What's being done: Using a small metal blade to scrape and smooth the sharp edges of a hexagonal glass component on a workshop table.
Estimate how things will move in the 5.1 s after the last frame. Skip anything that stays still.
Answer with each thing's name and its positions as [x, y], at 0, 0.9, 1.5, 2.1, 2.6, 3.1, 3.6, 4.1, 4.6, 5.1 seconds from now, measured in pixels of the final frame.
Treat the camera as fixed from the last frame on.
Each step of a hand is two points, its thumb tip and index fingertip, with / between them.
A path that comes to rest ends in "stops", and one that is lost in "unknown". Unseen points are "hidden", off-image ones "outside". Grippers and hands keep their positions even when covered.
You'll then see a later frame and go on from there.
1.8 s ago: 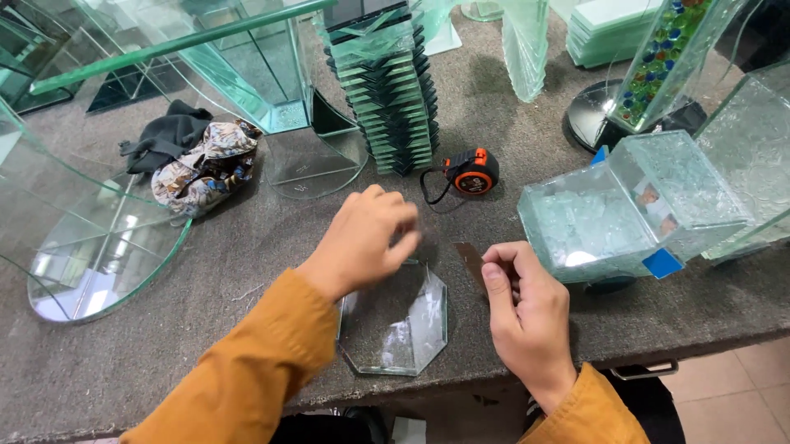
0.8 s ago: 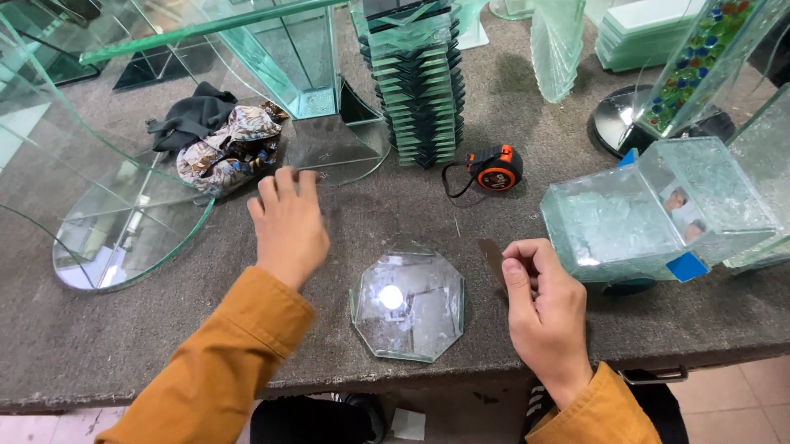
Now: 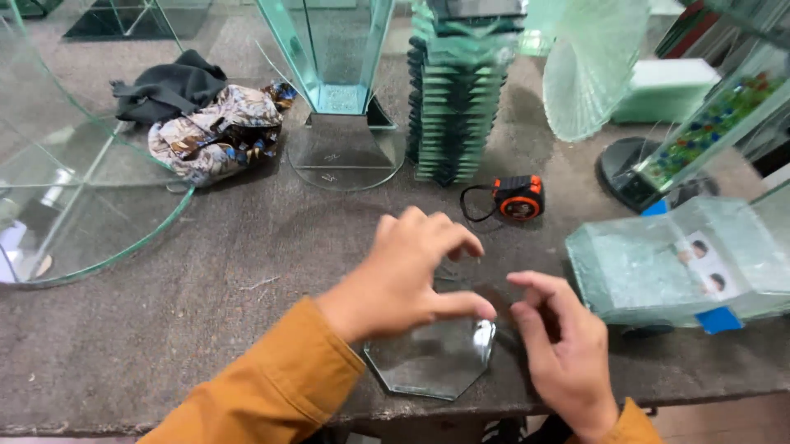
clear polygonal glass piece with raised rims: [431, 347] [431, 347] [416, 339] [407, 324] [413, 323] stops
small metal blade: [518, 302] [538, 325] [497, 312] [434, 282] [429, 282] [424, 282] [425, 281] [427, 282] [430, 284] [435, 284]
left hand: [491, 312]/[478, 262] [382, 249]/[393, 223] [421, 283]/[408, 278] [401, 282]/[381, 268] [402, 295]/[413, 277] [400, 298]/[388, 250] stops
right hand: [522, 304]/[513, 281] [552, 342]/[546, 353] [507, 319]/[510, 329] [449, 292]/[450, 285] [439, 290]/[446, 295] [434, 287]/[450, 299] [437, 289]/[454, 299] [439, 289]/[452, 295] [444, 293]/[450, 296] [446, 294]/[455, 299]

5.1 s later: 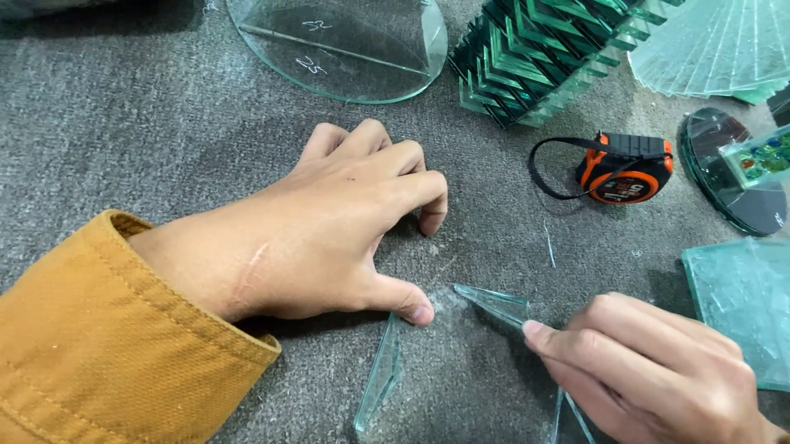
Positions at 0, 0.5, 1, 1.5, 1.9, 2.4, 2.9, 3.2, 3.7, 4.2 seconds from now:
right hand: [525, 337]/[544, 350] [525, 337]/[536, 340] [550, 347]/[547, 342] [540, 342]/[539, 336] [542, 342]/[544, 342] [548, 344]/[552, 342] [553, 347]/[552, 343] [548, 347]/[546, 341] [533, 345]/[530, 344] [539, 343]/[539, 345]

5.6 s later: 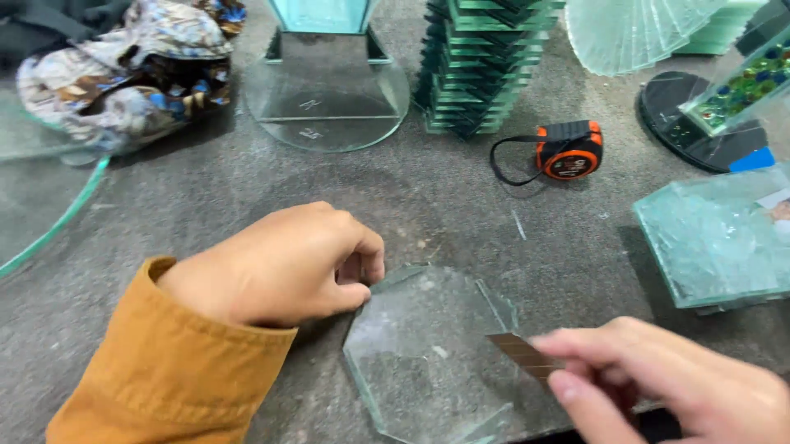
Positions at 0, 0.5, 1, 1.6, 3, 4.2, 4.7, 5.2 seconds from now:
clear polygonal glass piece with raised rims: [430, 358] [441, 369] [443, 368] [446, 368] [448, 369] [460, 349] stops
small metal blade: [523, 354] [407, 342] [405, 343] [401, 379] [411, 384] [615, 339] [600, 356] [580, 380]
left hand: [361, 295]/[366, 290] [354, 313]/[363, 266] [354, 328]/[365, 261] [355, 326]/[365, 260] [356, 327]/[364, 263] [364, 318]/[365, 265] [365, 302]/[363, 279] [363, 244]/[373, 241]
right hand: [554, 364]/[533, 340] [427, 356]/[408, 326] [417, 354]/[409, 337] [396, 358]/[399, 356] [394, 360]/[396, 357] [621, 328]/[619, 291] unknown

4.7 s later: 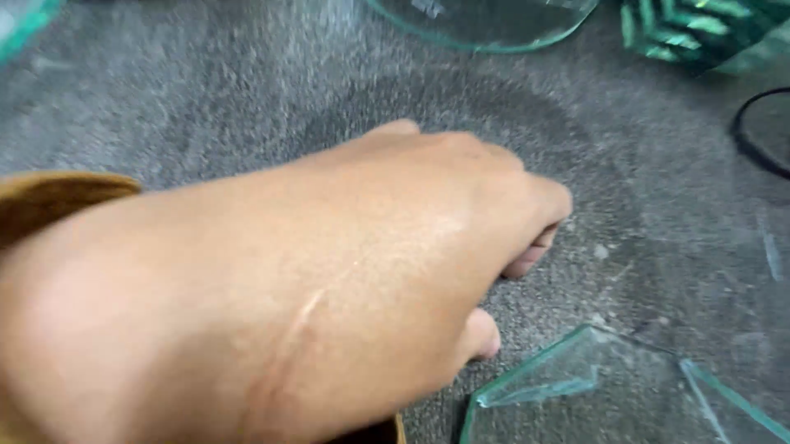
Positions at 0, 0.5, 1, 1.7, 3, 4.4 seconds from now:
left hand: [474, 334]/[474, 292] [591, 278]/[604, 271] unknown

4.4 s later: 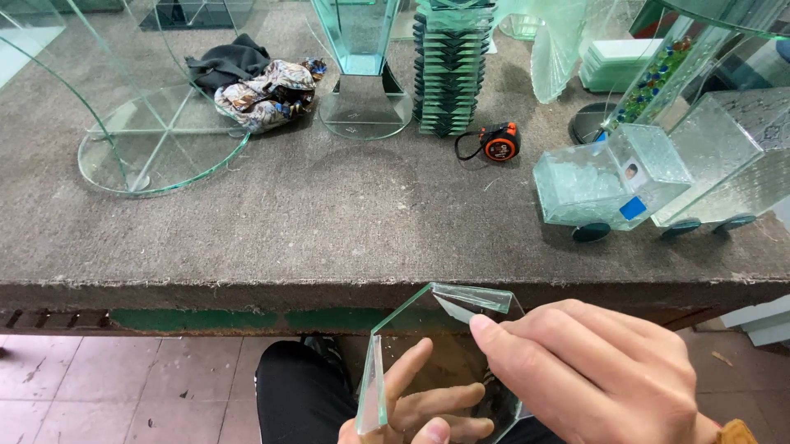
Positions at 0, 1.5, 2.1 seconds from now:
small metal blade: [457, 311] [482, 297] [468, 302]
right hand: [508, 356]/[486, 334] [515, 325]/[508, 320] [494, 329]/[499, 326]

